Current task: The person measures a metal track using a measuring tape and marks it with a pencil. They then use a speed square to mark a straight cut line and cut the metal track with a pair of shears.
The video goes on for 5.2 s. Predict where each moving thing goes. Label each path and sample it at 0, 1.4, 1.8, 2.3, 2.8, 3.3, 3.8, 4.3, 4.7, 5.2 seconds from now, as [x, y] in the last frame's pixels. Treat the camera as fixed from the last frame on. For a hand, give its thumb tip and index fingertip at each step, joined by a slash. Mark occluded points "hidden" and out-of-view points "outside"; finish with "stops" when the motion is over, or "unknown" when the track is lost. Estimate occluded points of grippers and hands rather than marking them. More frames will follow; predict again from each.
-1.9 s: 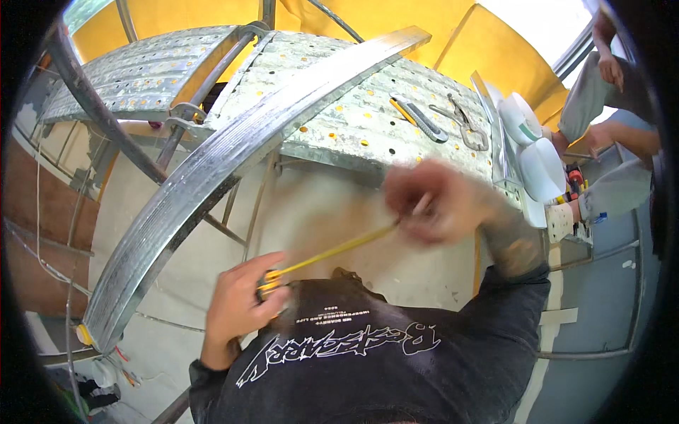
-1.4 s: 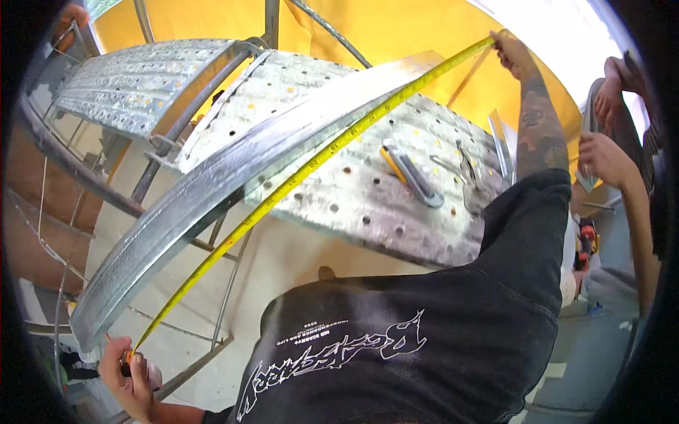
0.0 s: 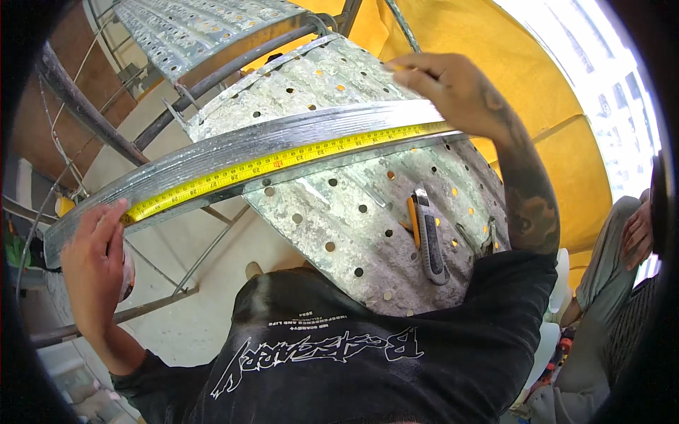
orange and black tape measure: [126, 273] [113, 281] [112, 283] [111, 284] [111, 283] [148, 317] [192, 293] [231, 321] [283, 350] [460, 291]
yellow pencil with eraser: [395, 68] [424, 99] [424, 100] [423, 101] [422, 96] [428, 122] [296, 234] [220, 309] [365, 420] outside
left hand: [116, 225]/[120, 201] [107, 228]/[116, 206] [107, 233]/[115, 210] [104, 235]/[113, 211] [108, 237]/[114, 212] [159, 289]/[155, 276] [203, 307]/[212, 256] [241, 310]/[262, 273] [298, 353]/[303, 267] [476, 260]/[535, 231]
right hand: [402, 75]/[397, 70] [412, 103]/[416, 115] [413, 104]/[415, 115] [412, 106]/[414, 116] [411, 100]/[414, 113] [406, 124]/[406, 122] [308, 240]/[317, 229] [232, 317]/[223, 302] [351, 415]/[366, 415] outside

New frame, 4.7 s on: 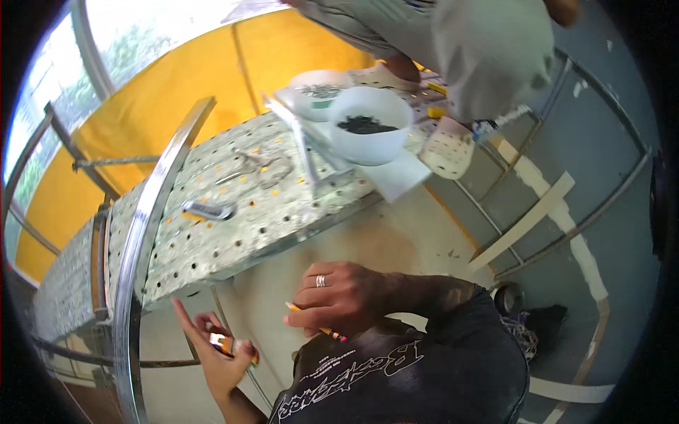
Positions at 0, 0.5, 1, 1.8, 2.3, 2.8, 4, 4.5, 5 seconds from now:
orange and black tape measure: [223, 344] [247, 198] [241, 188] [251, 191] stops
yellow pencil with eraser: [316, 322] [418, 281] [435, 272] [458, 258] [406, 267] [458, 247] [522, 156] [515, 161] [506, 182]
left hand: [245, 340]/[176, 297] [238, 176]/[211, 128] [252, 193]/[228, 166] [258, 210]/[221, 182] [213, 229]/[187, 210] [238, 241]/[192, 236] [456, 147]/[447, 132] [462, 154]/[452, 137] [462, 146]/[466, 129]
right hand: [308, 331]/[288, 318] [417, 298]/[418, 281] [429, 283]/[429, 269] [444, 262]/[440, 253] [386, 266]/[381, 260] [447, 241]/[444, 236] [516, 155]/[514, 149] [508, 162]/[507, 155] [498, 187]/[496, 182]

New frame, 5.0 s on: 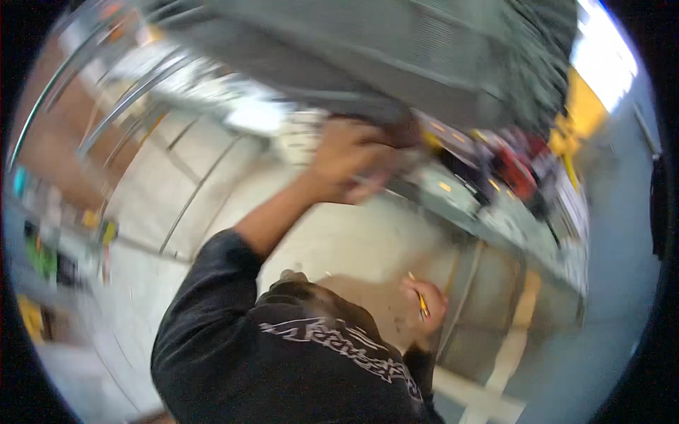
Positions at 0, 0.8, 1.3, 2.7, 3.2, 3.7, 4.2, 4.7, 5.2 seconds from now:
yellow pencil with eraser: [420, 299] [245, 250] [183, 228] [168, 184] [177, 173] [181, 169] [182, 164] [146, 171] [135, 189]
long silver metal track: [125, 95] [125, 95] [125, 95] [127, 98] [146, 91] [130, 97] [125, 101] stops
left hand: [377, 172]/[389, 152] [226, 266]/[226, 254] [208, 298]/[207, 294] [108, 152]/[99, 133] [98, 164]/[86, 147] [106, 149]/[98, 133] [113, 136]/[102, 119] unknown
right hand: [404, 288]/[407, 280] [238, 243]/[245, 245] [177, 228]/[189, 227] [161, 185]/[169, 184] [171, 173]/[178, 173] [175, 170]/[181, 170] [175, 168]/[181, 166] [143, 180]/[147, 175] [131, 194]/[137, 189]

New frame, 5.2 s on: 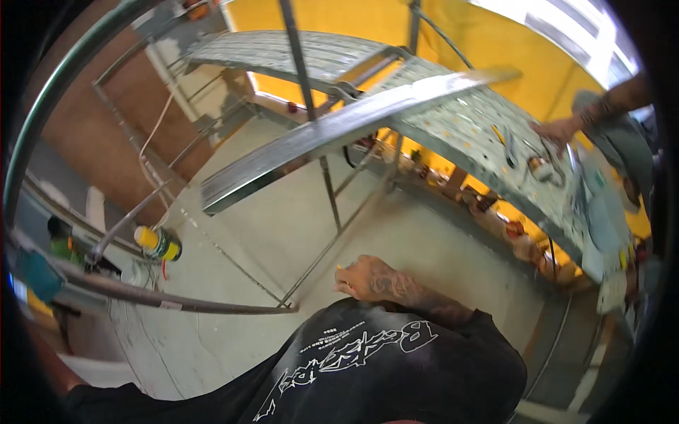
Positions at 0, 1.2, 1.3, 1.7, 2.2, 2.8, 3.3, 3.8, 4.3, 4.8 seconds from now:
yellow pencil with eraser: [344, 278] [484, 217] [483, 216] [493, 145] [452, 79] [460, 78] [457, 83] [457, 97] [495, 97] [494, 102]
long silver metal track: [339, 125] [339, 125] [339, 125] [339, 125] [366, 137] [400, 121] [413, 117] [418, 123] [430, 116] [432, 111]
steel try square: hidden [431, 150] [415, 173] [374, 173] [345, 101] [388, 111] [387, 117] [407, 118] [418, 113] [472, 99]
left hand: [29, 226]/[31, 223] [443, 120]/[431, 77] [436, 179]/[410, 72] [365, 190]/[360, 153] [350, 133]/[329, 104] [385, 149]/[392, 112] [388, 156]/[393, 119] [406, 154]/[411, 121] [414, 148]/[419, 114] [471, 129]/[479, 112]
right hand: [337, 287]/[344, 278] [456, 227]/[475, 197] [467, 232]/[472, 201] [488, 176]/[469, 141] [460, 100]/[440, 71] [465, 107]/[449, 75] [459, 113]/[444, 78] [465, 126]/[446, 93] [499, 122]/[484, 90] [499, 124]/[485, 93]

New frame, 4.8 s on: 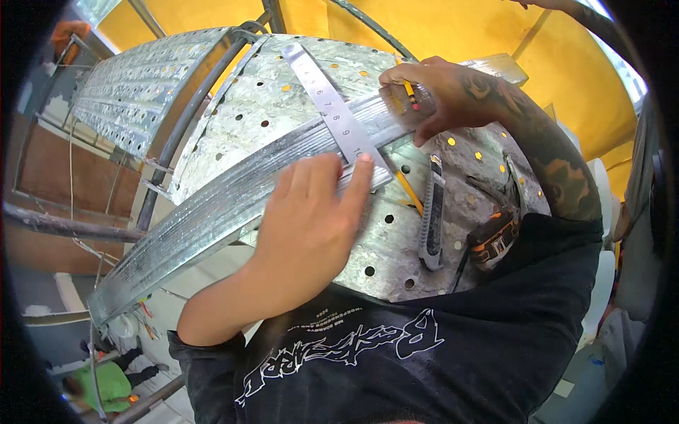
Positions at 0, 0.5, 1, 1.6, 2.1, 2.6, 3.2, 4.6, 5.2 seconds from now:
yellow pencil with eraser: [410, 92] [406, 71] [403, 78] [391, 86] [401, 120] [425, 149] [348, 140] hidden hidden
long silver metal track: [271, 175] [269, 166] [269, 166] [269, 166] [269, 166] [269, 166] [225, 209] [204, 280] [224, 286]
steel try square: [345, 129] [358, 119] [359, 115] [356, 115] [356, 116] [352, 114] [344, 122] [407, 195] [391, 201]
left hand: [344, 205]/[361, 159] [352, 194]/[374, 148] [358, 197]/[373, 150] [361, 199]/[376, 151] [360, 197]/[376, 149] [362, 196]/[378, 150] [324, 190]/[308, 142] [231, 237]/[213, 181] [246, 358]/[247, 334]
right hand: [421, 135]/[390, 76] [410, 116]/[383, 53] [395, 88]/[382, 79] [389, 99]/[377, 81] [403, 125]/[391, 111] [423, 147]/[413, 135] [376, 183]/[371, 164] [419, 199]/[413, 159] [453, 144]/[449, 125]

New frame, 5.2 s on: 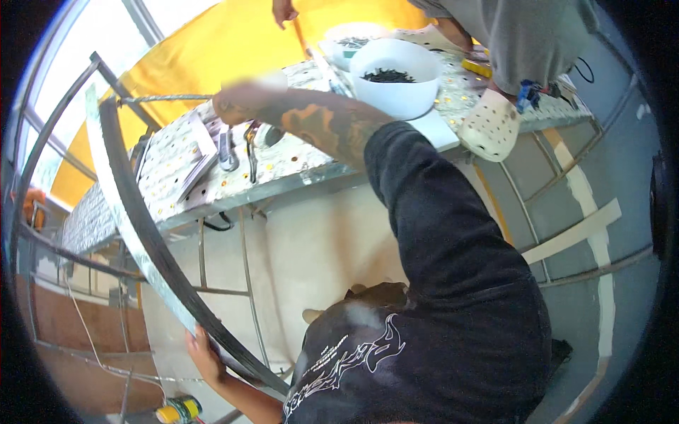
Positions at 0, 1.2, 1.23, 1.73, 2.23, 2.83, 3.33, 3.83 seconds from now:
long silver metal track: [159, 260] [216, 258] [216, 261] [285, 356] outside [285, 363] [239, 360] [212, 357]
yellow-handled metal shears: hidden hidden hidden [566, 64] [524, 48] [574, 40] [591, 230] [220, 196]
left hand: [194, 323]/[199, 313] [255, 316]/[266, 304] [254, 314]/[264, 302] [272, 364]/[259, 364] [328, 417]/[303, 412] [332, 372]/[305, 370] [281, 381]/[273, 366] [261, 391]/[258, 376]
right hand: [226, 115]/[227, 110] [526, 216]/[524, 204] [529, 212]/[528, 200] [575, 85]/[572, 83] [528, 54]/[524, 48] [579, 40]/[579, 34] [616, 219]/[610, 201] [261, 188]/[239, 172]

